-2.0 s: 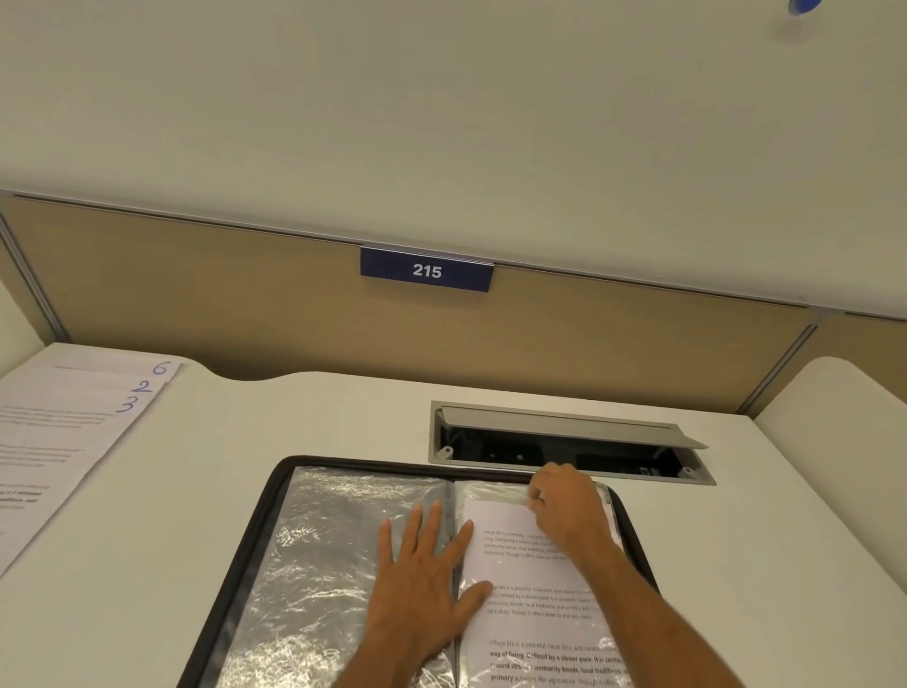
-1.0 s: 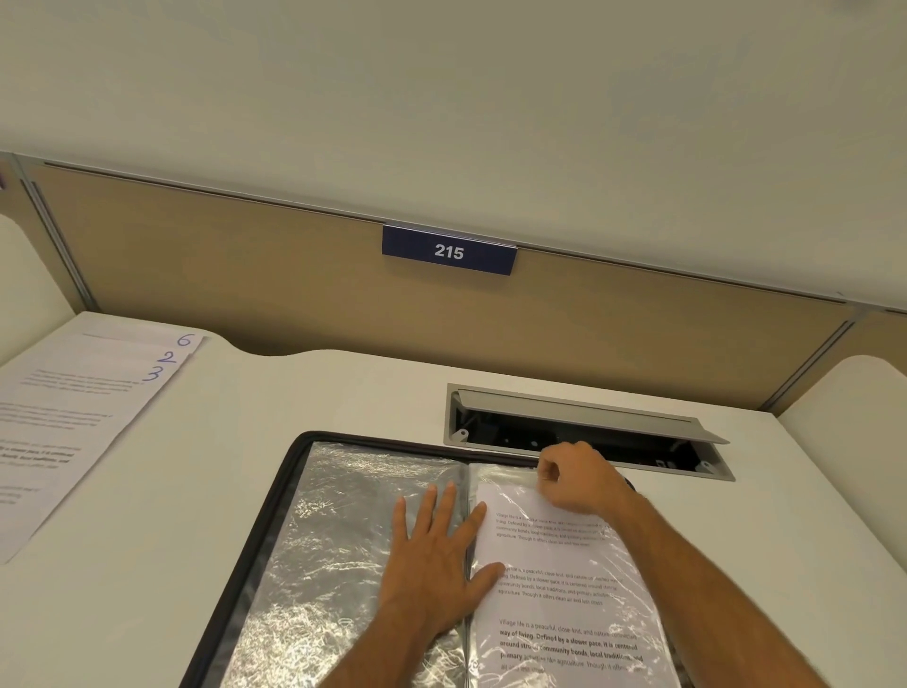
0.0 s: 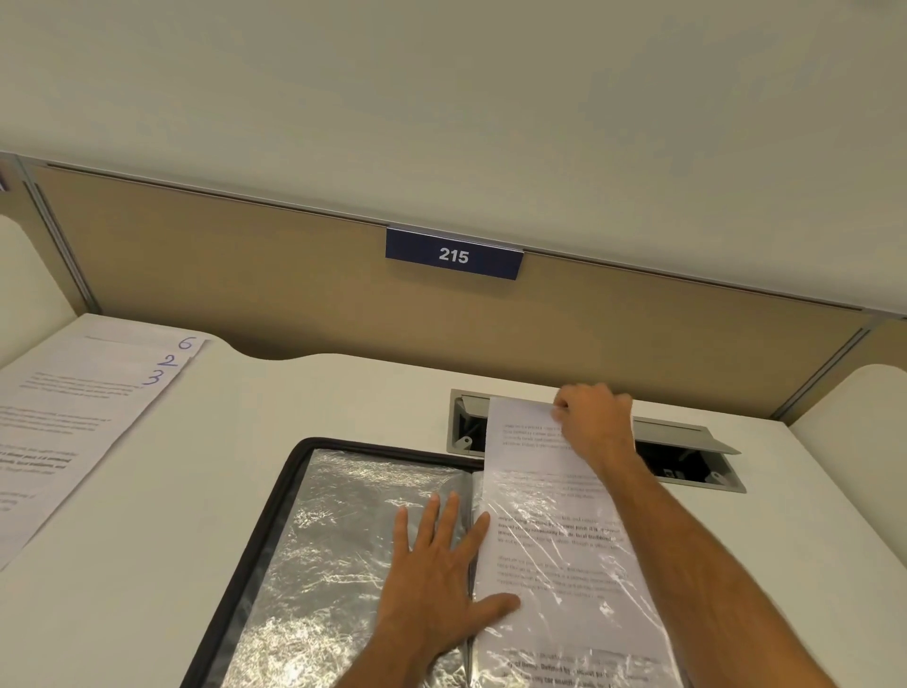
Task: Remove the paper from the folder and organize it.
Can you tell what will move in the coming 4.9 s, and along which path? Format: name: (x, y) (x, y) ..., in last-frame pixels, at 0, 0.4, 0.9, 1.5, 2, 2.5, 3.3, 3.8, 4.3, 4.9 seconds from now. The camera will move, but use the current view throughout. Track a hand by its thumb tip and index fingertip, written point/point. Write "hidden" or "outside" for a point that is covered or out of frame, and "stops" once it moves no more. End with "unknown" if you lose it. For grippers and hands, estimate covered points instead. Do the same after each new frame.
printed sheet marked 9: (564, 508) (566, 436) (544, 342) (376, 424) (169, 410) outside (5, 482) (22, 462) stops
left hand: (521, 602)/(487, 507) (521, 598)/(485, 520) (499, 552)/(461, 476) (284, 397)/(289, 406) (17, 389)/(29, 406) outside outside outside (241, 507)/(236, 431) (427, 622)/(393, 555)
right hand: (562, 400)/(557, 406) (578, 327)/(579, 330) (606, 283)/(601, 284) (432, 299)/(430, 280) (244, 449)/(265, 415) (56, 482)/(98, 455) (58, 485)/(66, 481) (93, 452)/(131, 435) (286, 536)/(363, 459) (507, 630)/(555, 547)

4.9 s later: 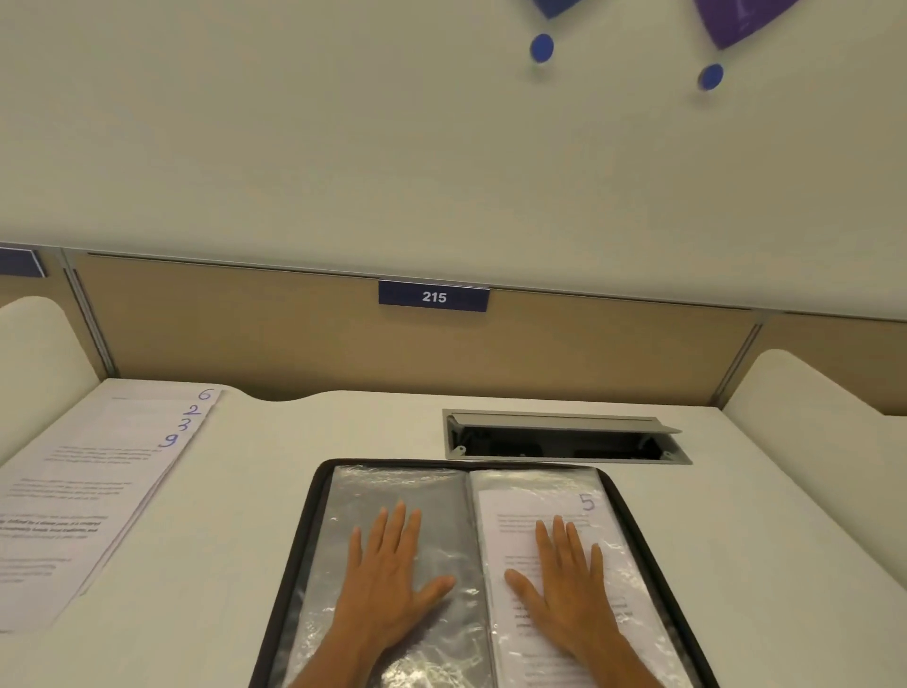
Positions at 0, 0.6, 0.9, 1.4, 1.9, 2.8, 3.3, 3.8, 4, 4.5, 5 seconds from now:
clear plastic sleeve: (560, 582) (560, 582) (561, 583) (544, 565) (458, 544) (405, 591) (392, 554) stops
left hand: (451, 585)/(414, 544) (463, 612)/(426, 583) (467, 610)/(430, 575) (519, 515)/(490, 498) (424, 463)/(419, 434) (371, 523)/(368, 486) (514, 549)/(488, 506) (516, 550)/(492, 501) (516, 548)/(492, 500) (517, 547)/(491, 499) (517, 560)/(492, 531)
right hand: (515, 572)/(545, 516) (606, 547)/(629, 527) (625, 548)/(621, 541) (569, 497)/(574, 478) (501, 473)/(485, 456) (533, 535)/(545, 518) (533, 482)/(532, 455) (531, 474)/(533, 473) (529, 476)/(531, 476) (530, 476)/(525, 473) (536, 473)/(535, 482)

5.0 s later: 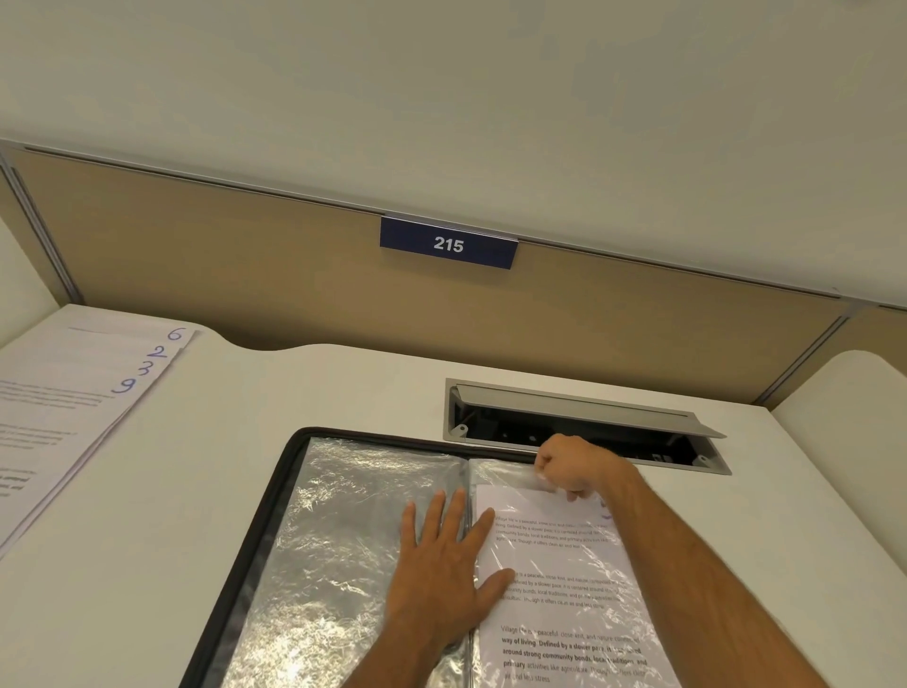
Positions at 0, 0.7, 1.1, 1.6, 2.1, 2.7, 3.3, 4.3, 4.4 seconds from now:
printed sheet marked 5: (561, 589) (554, 503) (554, 395) (547, 357) (398, 416) (56, 471) outside outside outside
left hand: (512, 578)/(486, 534) (526, 592)/(491, 535) (528, 597)/(489, 534) (463, 461)/(407, 394) (277, 406)/(281, 421) outside outside outside outside
right hand: (547, 471)/(544, 481) (539, 395)/(538, 400) (573, 304)/(575, 310) (578, 290)/(574, 288) (416, 310)/(450, 235) (133, 467)/(148, 444) (31, 501)/(38, 481) (28, 478)/(46, 457) (46, 459)/(72, 441)

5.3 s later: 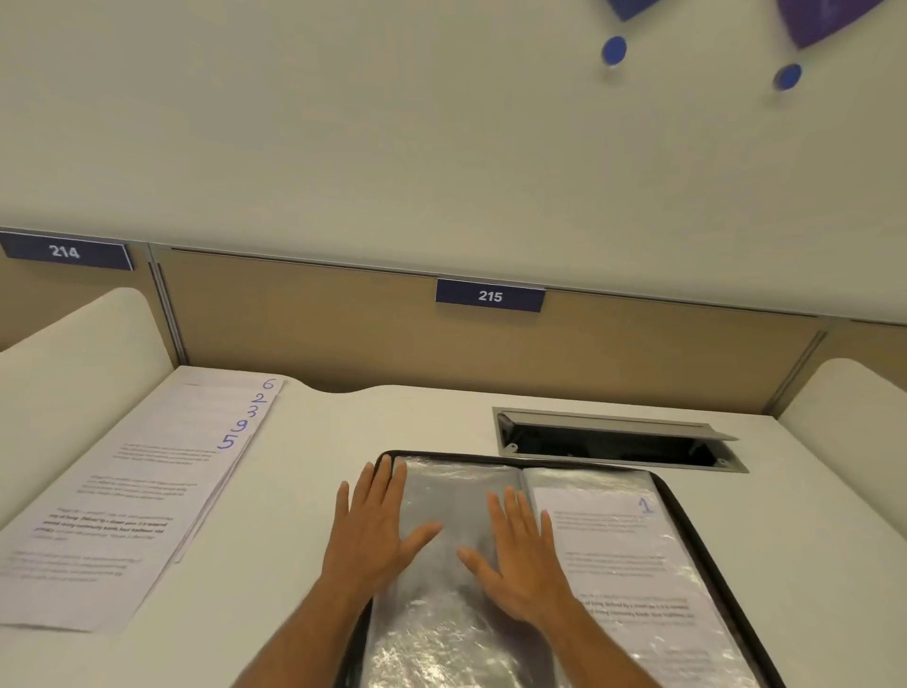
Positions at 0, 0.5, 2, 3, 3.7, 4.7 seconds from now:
clear plastic sleeve: (631, 582) (631, 582) (582, 562) (463, 593) (456, 556) (456, 556)
left hand: (443, 521)/(404, 462) (541, 588)/(489, 508) (580, 427)/(557, 442) (408, 525)/(396, 493) (571, 538)/(530, 487) (573, 539)/(530, 489)
right hand: (471, 551)/(503, 489) (606, 584)/(624, 531) (585, 454)/(568, 463) (571, 561)/(583, 513) (588, 488)/(582, 452) (591, 483)/(587, 483)

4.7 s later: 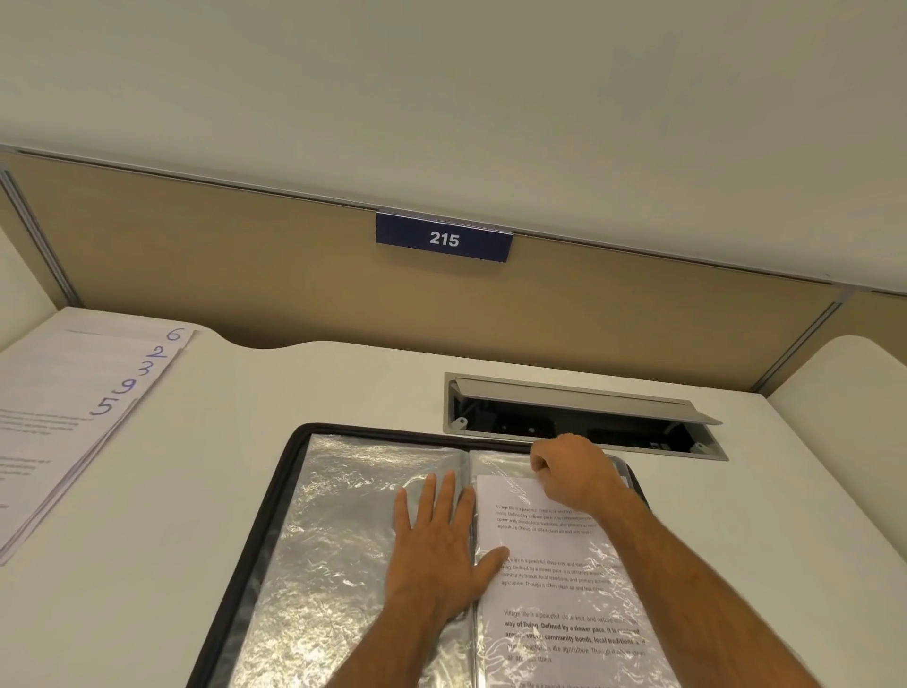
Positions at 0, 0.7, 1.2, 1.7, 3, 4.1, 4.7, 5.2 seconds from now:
printed sheet marked 1: (561, 579) (567, 582) (554, 472) (551, 402) (328, 396) outside outside outside
left hand: (507, 544)/(467, 477) (510, 544)/(469, 480) (515, 559)/(467, 509) (515, 562)/(462, 511) (184, 379)/(199, 390) outside outside outside
right hand: (541, 472)/(535, 472) (548, 485)/(547, 483) (546, 365)/(547, 369) (568, 288)/(574, 288) (364, 304)/(438, 243) outside/(39, 520) outside/(32, 511) (31, 480)/(82, 468)

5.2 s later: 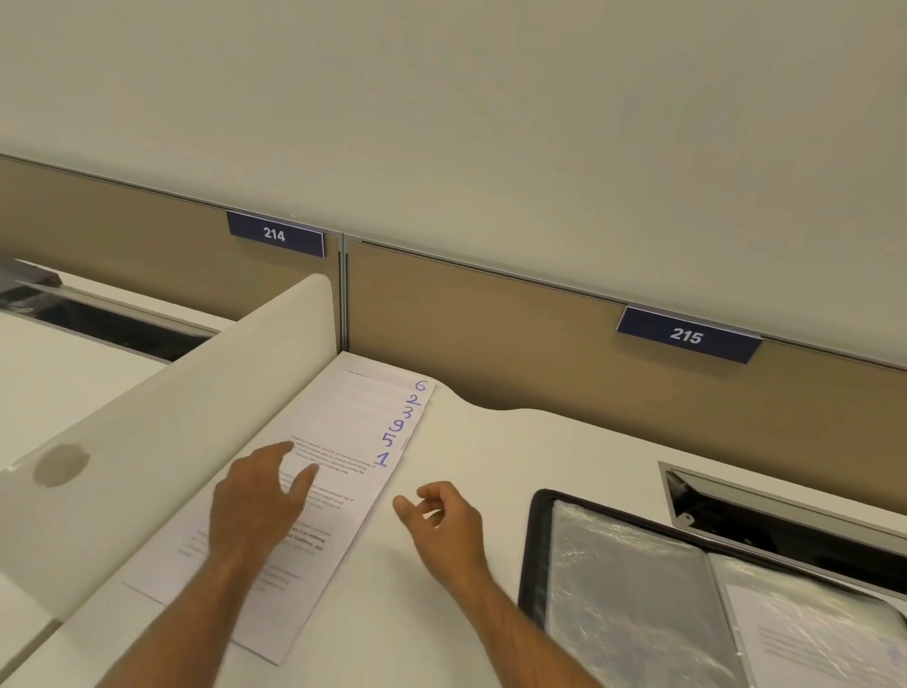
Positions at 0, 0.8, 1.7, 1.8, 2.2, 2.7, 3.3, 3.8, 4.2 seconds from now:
clear plastic sleeve: (815, 631) (815, 631) (815, 631) (815, 631) outside outside outside (687, 675) (614, 675)
left hand: (311, 474)/(289, 454) (690, 632)/(612, 520) outside/(702, 684) outside outside outside/(702, 680) outside/(849, 586) (690, 563)/(677, 523) (578, 580)/(565, 537)
right hand: (396, 500)/(416, 497) (736, 663)/(751, 581) outside outside outside outside outside/(904, 616) (804, 607)/(753, 597) outside/(804, 632)

